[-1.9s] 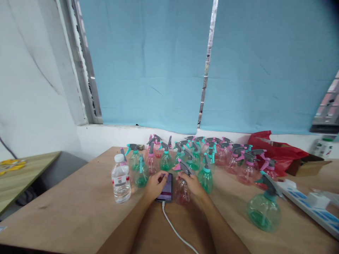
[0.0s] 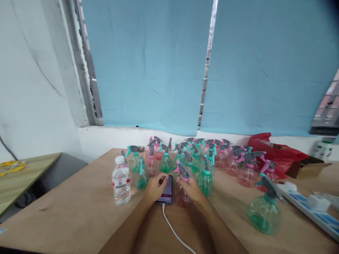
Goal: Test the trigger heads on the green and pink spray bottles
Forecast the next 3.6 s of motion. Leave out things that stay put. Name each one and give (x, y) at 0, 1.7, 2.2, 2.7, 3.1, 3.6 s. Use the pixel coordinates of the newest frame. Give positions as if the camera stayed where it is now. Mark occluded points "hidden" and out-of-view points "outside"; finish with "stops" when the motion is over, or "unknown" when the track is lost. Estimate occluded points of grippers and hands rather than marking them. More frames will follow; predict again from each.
pink spray bottle: (183, 189) (221, 182) stops
green spray bottle: (265, 210) (265, 210) (265, 210) (268, 216) (196, 194) (181, 188)

